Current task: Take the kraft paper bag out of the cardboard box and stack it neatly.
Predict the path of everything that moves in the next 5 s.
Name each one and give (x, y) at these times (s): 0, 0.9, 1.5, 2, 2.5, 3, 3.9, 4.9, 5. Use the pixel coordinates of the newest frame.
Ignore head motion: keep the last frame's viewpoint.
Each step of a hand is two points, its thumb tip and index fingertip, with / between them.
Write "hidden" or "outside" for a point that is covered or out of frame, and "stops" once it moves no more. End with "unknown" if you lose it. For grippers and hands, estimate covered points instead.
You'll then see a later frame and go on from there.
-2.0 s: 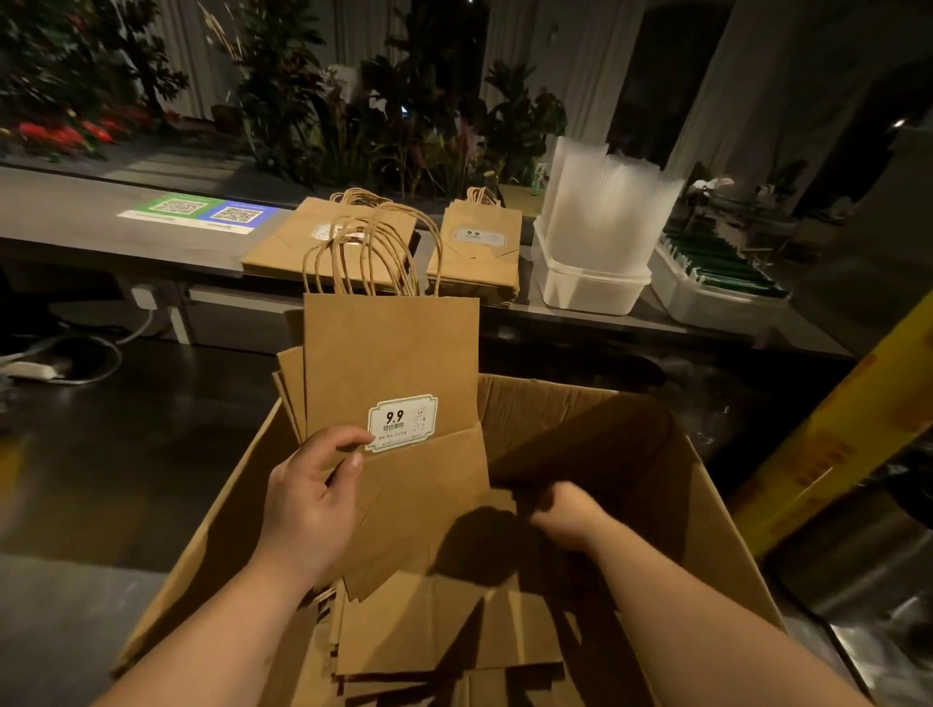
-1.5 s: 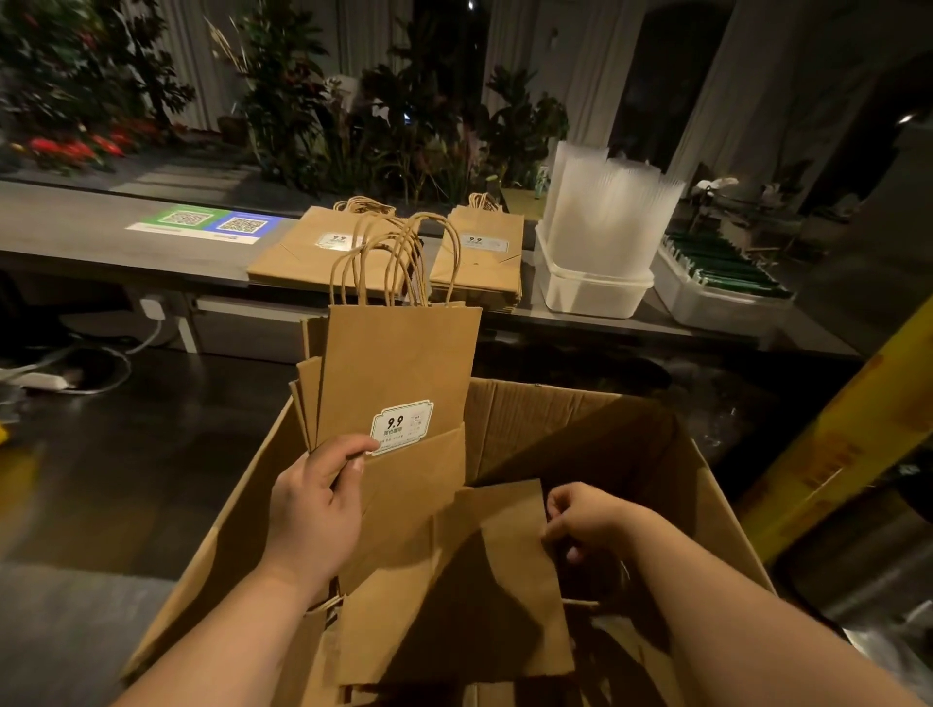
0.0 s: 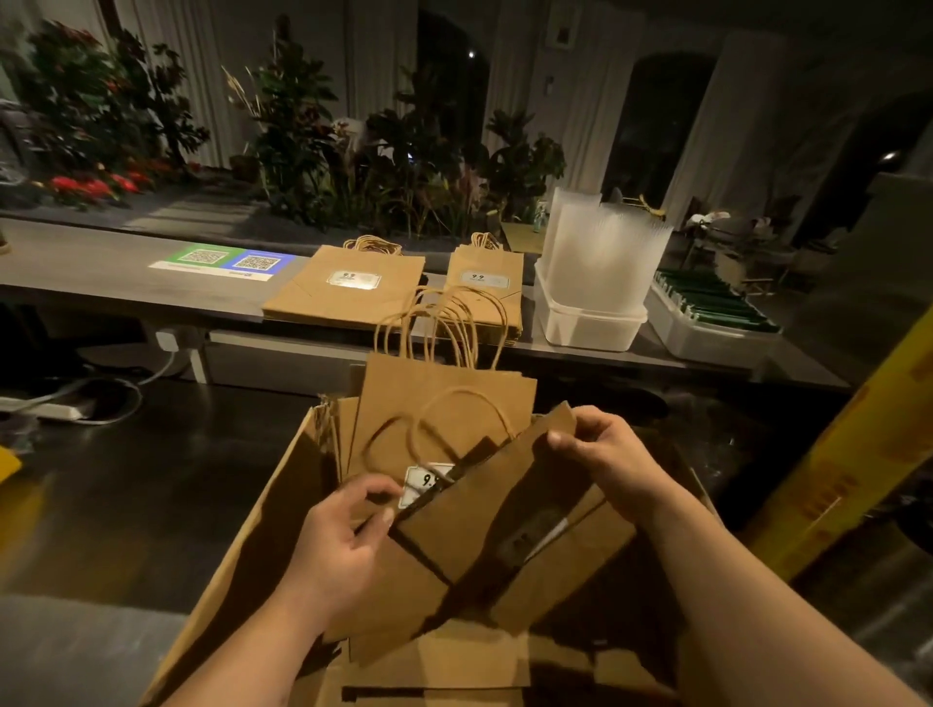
bunch of kraft paper bags: (426, 474) (435, 509) (407, 456) (405, 462) (403, 464) (395, 461) (415, 508) (404, 455) (395, 446)
kraft paper bag with label: (503, 528) (445, 514) (412, 464) (410, 469) (406, 471) (400, 466) hidden hidden hidden
kraft paper bag with label: (437, 656) (437, 656) (437, 656) (451, 620) (433, 611) hidden (435, 506) (404, 469) (397, 457)
left hand: (388, 515)/(405, 490) (401, 501)/(417, 479) (368, 482)/(391, 458) (369, 483)/(390, 457) (366, 489)/(388, 466) (361, 485)/(382, 462) (396, 514)/(379, 427) (362, 470)/(347, 439) (357, 464)/(343, 438)
right hand: (542, 432)/(536, 431) (514, 423)/(508, 423) (522, 559)/(531, 530) (533, 602)/(550, 530) (516, 613)/(530, 558) (554, 494)/(526, 502) (562, 451)/(549, 438) (512, 491)/(527, 463) (526, 557)/(530, 515)

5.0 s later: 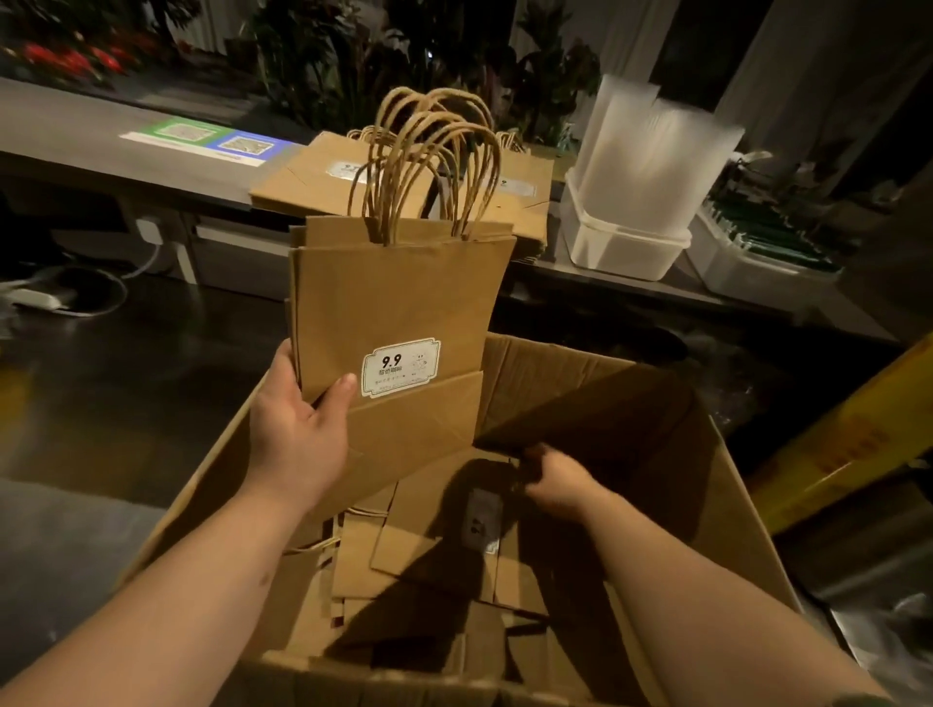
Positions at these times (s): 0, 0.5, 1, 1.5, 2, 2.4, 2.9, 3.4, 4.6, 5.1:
bunch of kraft paper bags: (397, 359) (380, 358) (359, 353) (333, 358) (359, 381) (405, 360) (244, 255) (226, 283) (271, 59) (358, 166)
kraft paper bag with label: (399, 366) (386, 355) (357, 347) (325, 349) hidden hidden hidden hidden hidden hidden
kraft paper bag with label: (481, 522) (480, 535) (600, 472) (663, 437) (497, 329) (412, 333) (226, 255) (213, 295) (268, 71) (357, 155)
left hand: (353, 375)/(337, 344) (344, 372)/(328, 342) (328, 366)/(299, 334) (308, 375)/(261, 339) (349, 390)/(327, 335) (328, 285)/(333, 269) (137, 247)/(83, 183) (142, 301)/(60, 231) (187, 138)/(163, 112) (299, 170)/(268, 163)
right hand: (525, 486)/(532, 446) (536, 511)/(543, 465) (657, 416)/(616, 396) (714, 388)/(680, 350) (592, 344)/(575, 319) (481, 374)/(482, 344) (314, 301)/(346, 242) (297, 321)/(343, 263) (367, 167)/(371, 112) (409, 195)/(415, 202)

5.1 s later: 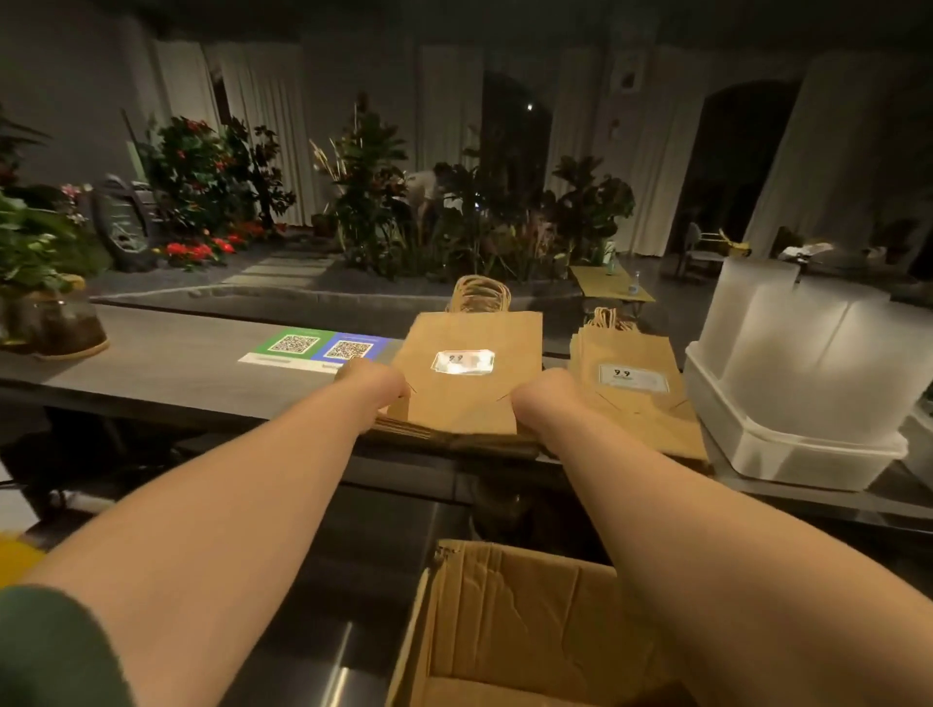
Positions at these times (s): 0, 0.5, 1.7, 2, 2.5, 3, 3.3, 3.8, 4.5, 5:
bunch of kraft paper bags: (464, 373) (458, 373) (444, 368) stops
kraft paper bag with label: (464, 364) (460, 364) (445, 357) stops
kraft paper bag with label: outside outside outside outside outside outside outside outside outside (858, 677)
left hand: (408, 391)/(374, 381) (405, 387)/(374, 384) outside/(520, 693) outside/(533, 682) outside outside outside outside/(645, 679) outside outside
right hand: (523, 402)/(528, 406) (520, 405)/(525, 404) outside outside outside/(813, 682) outside/(836, 658) outside/(919, 664) outside/(807, 691) outside/(882, 658) (888, 689)/(889, 630)

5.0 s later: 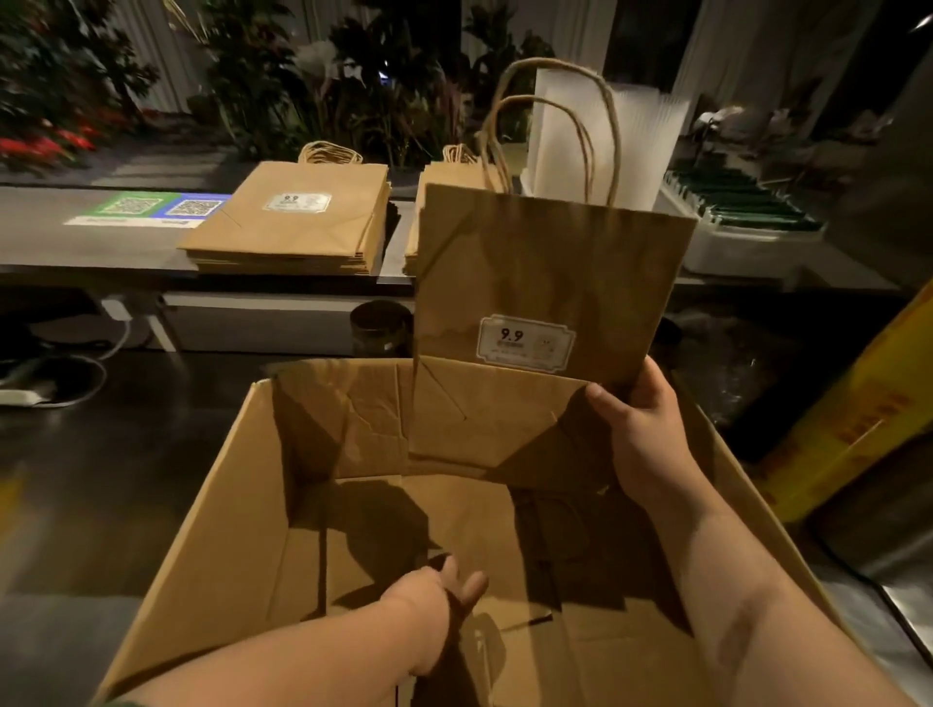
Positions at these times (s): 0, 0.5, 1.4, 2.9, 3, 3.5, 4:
kraft paper bag with label: (526, 344) (566, 330) (339, 336) (150, 80) (190, 32) (286, 186) (285, 187)
kraft paper bag with label: (445, 561) (438, 392) hidden hidden hidden hidden hidden
left hand: (423, 648)/(479, 570) (379, 453)/(395, 417) (265, 332)/(234, 267) (105, 188)/(48, 163) (141, 128)/(101, 104) (238, 216)/(214, 218) (228, 265)/(216, 236)
right hand: (590, 379)/(597, 342) (595, 394)/(599, 347) (430, 376)/(440, 330) (295, 191)/(295, 137) (323, 139)/(313, 82) (362, 228)/(363, 227) (331, 271)/(364, 220)

